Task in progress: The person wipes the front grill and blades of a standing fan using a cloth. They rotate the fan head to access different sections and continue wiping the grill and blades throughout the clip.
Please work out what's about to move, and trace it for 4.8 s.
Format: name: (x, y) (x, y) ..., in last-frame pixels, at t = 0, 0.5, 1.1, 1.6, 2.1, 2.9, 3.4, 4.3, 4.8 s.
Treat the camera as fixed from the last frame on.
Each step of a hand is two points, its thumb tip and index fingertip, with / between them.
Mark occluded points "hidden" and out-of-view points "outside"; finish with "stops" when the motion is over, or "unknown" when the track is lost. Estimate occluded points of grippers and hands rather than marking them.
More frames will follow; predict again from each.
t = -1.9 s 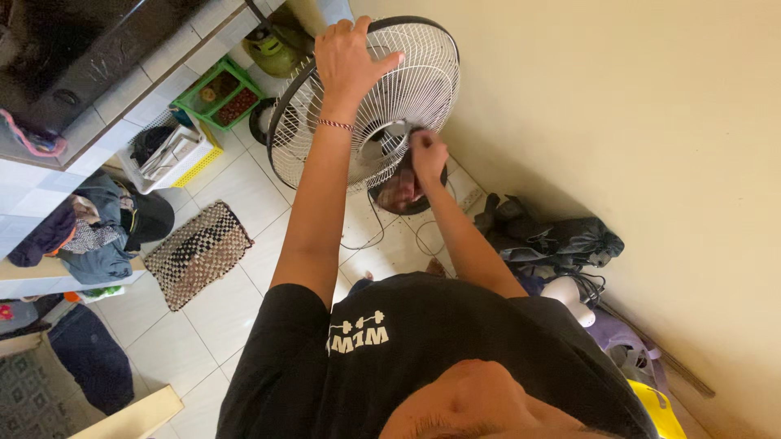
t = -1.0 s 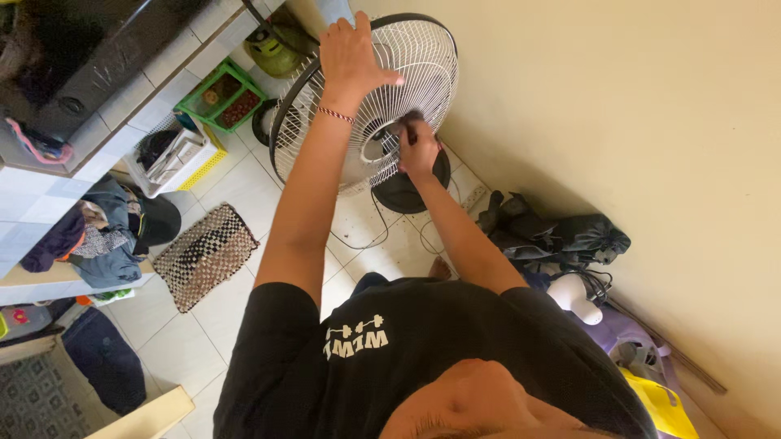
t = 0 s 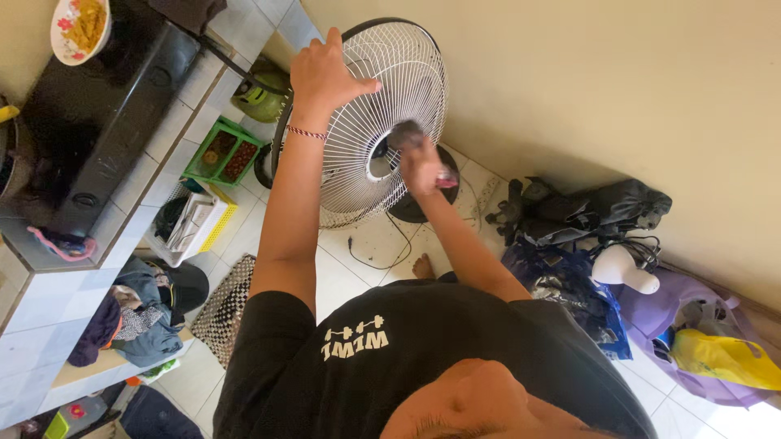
dark maroon cloth: (410, 139) (398, 135) (405, 134) (398, 138) (400, 138) (406, 134) (387, 140) (379, 169) (369, 155)
standing fan with white grill: (366, 123) (356, 126) stops
right hand: (407, 151)/(406, 145) (402, 145)/(399, 140) (403, 147)/(400, 132) (404, 147)/(397, 134) (403, 144)/(394, 130) (404, 147)/(402, 140) (388, 148)/(385, 129) (385, 156)/(377, 141) (361, 163)/(372, 147)

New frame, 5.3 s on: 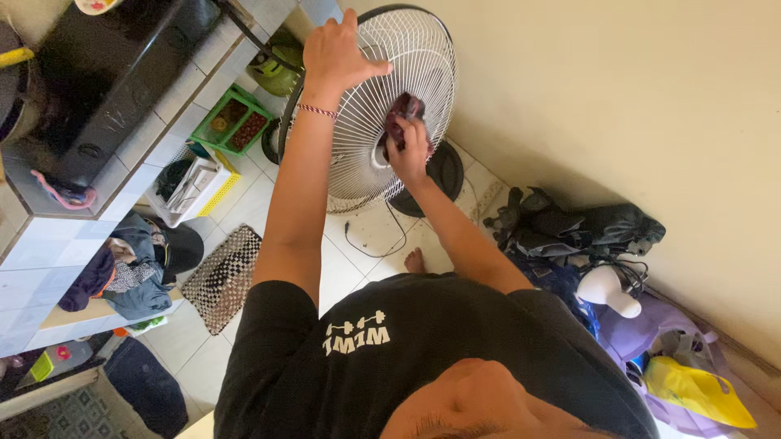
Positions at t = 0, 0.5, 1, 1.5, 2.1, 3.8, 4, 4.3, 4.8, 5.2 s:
dark maroon cloth: (404, 117) (416, 118) (464, 58) (474, 99) (461, 118) (359, 237) (372, 215) (399, 203) (317, 217) (312, 224)
standing fan with white grill: (370, 109) (372, 110) (373, 111) (376, 112) (376, 106) hidden (353, 109) (345, 119) (335, 118) (333, 134)
right hand: (393, 138)/(399, 122) (411, 137)/(416, 119) (458, 70)/(465, 58) (480, 90)/(497, 77) (466, 114)/(477, 100) (370, 232)/(358, 225) (381, 221)/(371, 206) (392, 200)/(403, 186) (320, 205)/(327, 198) (318, 210)/(320, 207)

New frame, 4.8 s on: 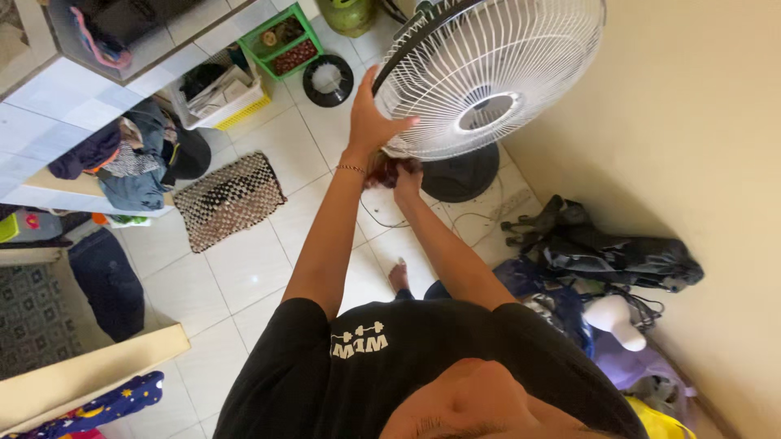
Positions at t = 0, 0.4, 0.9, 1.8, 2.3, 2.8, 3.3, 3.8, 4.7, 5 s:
dark maroon cloth: (388, 169) (378, 175) (391, 170) (413, 172) (427, 195) (469, 171) (465, 186) (498, 153) outside (586, 28)
standing fan with white grill: (486, 73) (481, 88) (474, 101) (467, 104) (466, 103) (473, 89) (469, 79) (478, 74) (473, 86) (474, 83)
left hand: (418, 118)/(374, 64) (416, 121)/(373, 66) (418, 127)/(376, 73) (417, 124)/(377, 72) (415, 126)/(374, 74) (403, 137)/(369, 85) (402, 134)/(364, 86) (406, 135)/(367, 88) (415, 136)/(375, 92) (411, 140)/(372, 93)
right hand: (397, 159)/(404, 154) (390, 163)/(392, 160) (417, 157)/(407, 149) (414, 166)/(425, 164) (447, 186)/(445, 178) (497, 147)/(494, 137) (483, 142)/(481, 142) (532, 117)/(525, 108) (490, 21)/(487, 5) (590, 25)/(571, 28)

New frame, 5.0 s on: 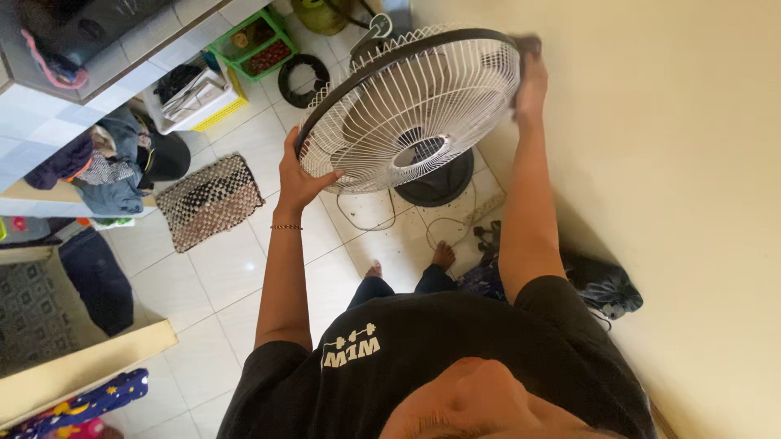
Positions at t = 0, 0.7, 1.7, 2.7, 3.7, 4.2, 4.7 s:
dark maroon cloth: (526, 55) (423, 185) (320, 185) (325, 102) (304, 88) (375, 81) (466, 84)
standing fan with white grill: (409, 112) (413, 114) (445, 113) (410, 136) (412, 136) (443, 146) (450, 148)
left hand: (342, 172)/(300, 125) (339, 176)/(298, 126) (306, 183)/(310, 169) (309, 107)/(301, 81) (306, 92)/(301, 67) (378, 82)/(376, 53) (463, 85)/(483, 70)
right hand: (529, 54)/(513, 53) (437, 167)/(418, 163) (337, 188)/(335, 187) (428, 131)/(450, 85) (415, 136)/(428, 109) (376, 137)/(430, 118) (371, 137)/(430, 133)

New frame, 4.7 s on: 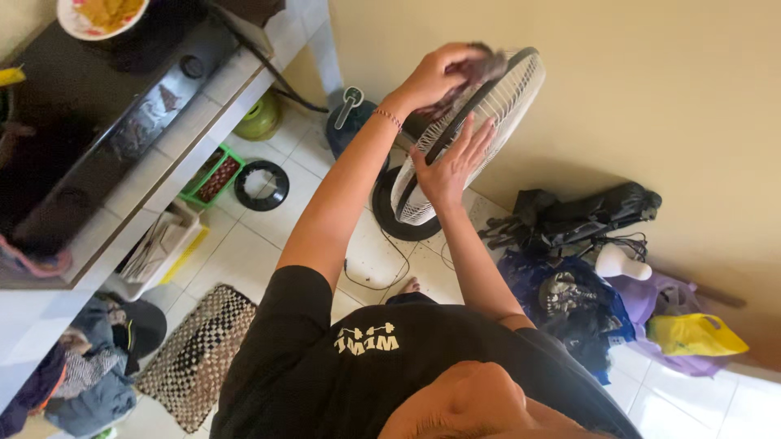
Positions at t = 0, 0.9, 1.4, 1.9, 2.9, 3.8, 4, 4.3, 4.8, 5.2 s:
dark maroon cloth: (470, 73) (448, 70) (430, 84) (415, 108) (422, 108) (452, 81) (448, 87) (443, 87) (466, 81) (494, 42)
standing fan with white grill: (469, 137) (473, 139) (448, 145) (438, 147) (438, 147) (435, 147) (437, 148) (436, 147) (434, 149) (436, 140)
left hand: (467, 75)/(480, 56) (437, 86)/(451, 68) (421, 102)/(434, 86) (415, 112)/(424, 103) (405, 133)/(414, 123) (431, 116)/(453, 86) (427, 129)/(446, 114) (422, 119)/(439, 110) (478, 66)/(491, 69) (484, 43)/(499, 44)
right hand: (413, 150)/(476, 115) (443, 154)/(481, 115) (421, 164)/(455, 127) (405, 167)/(443, 135) (404, 170)/(441, 135) (406, 164)/(441, 140) (408, 162)/(435, 144) (409, 165)/(440, 141) (405, 163)/(436, 141) (405, 159)/(438, 133)

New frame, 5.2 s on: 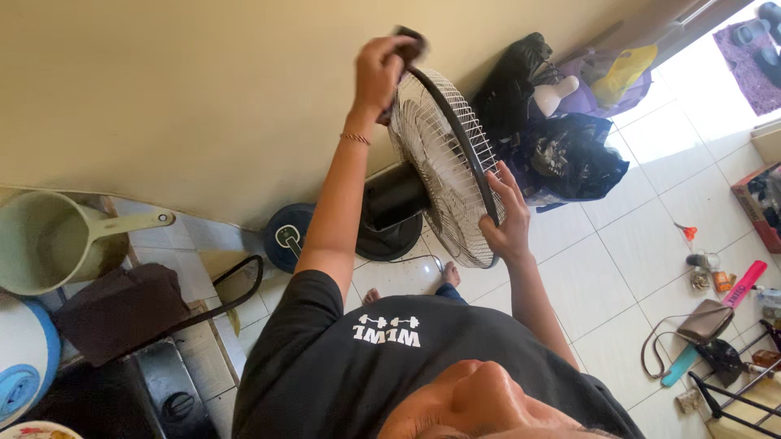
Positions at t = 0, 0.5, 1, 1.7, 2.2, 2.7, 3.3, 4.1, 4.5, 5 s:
dark maroon cloth: (404, 55) (405, 75) (398, 77) (381, 84) (406, 86) (408, 127) (429, 139) (426, 206) (406, 94) (418, 87)
standing fan with white grill: (447, 168) (444, 169) (449, 167) (446, 166) (449, 166) (449, 171) (453, 182) (456, 185) stops
left hand: (396, 64)/(409, 51) (391, 90)/(398, 77) (392, 100)/(398, 82) (378, 82)/(387, 75) (406, 113)/(406, 85) (411, 148)/(414, 125) (432, 177)/(441, 152) (411, 205)/(420, 185) (399, 118)/(410, 97) (405, 115)/(421, 85)

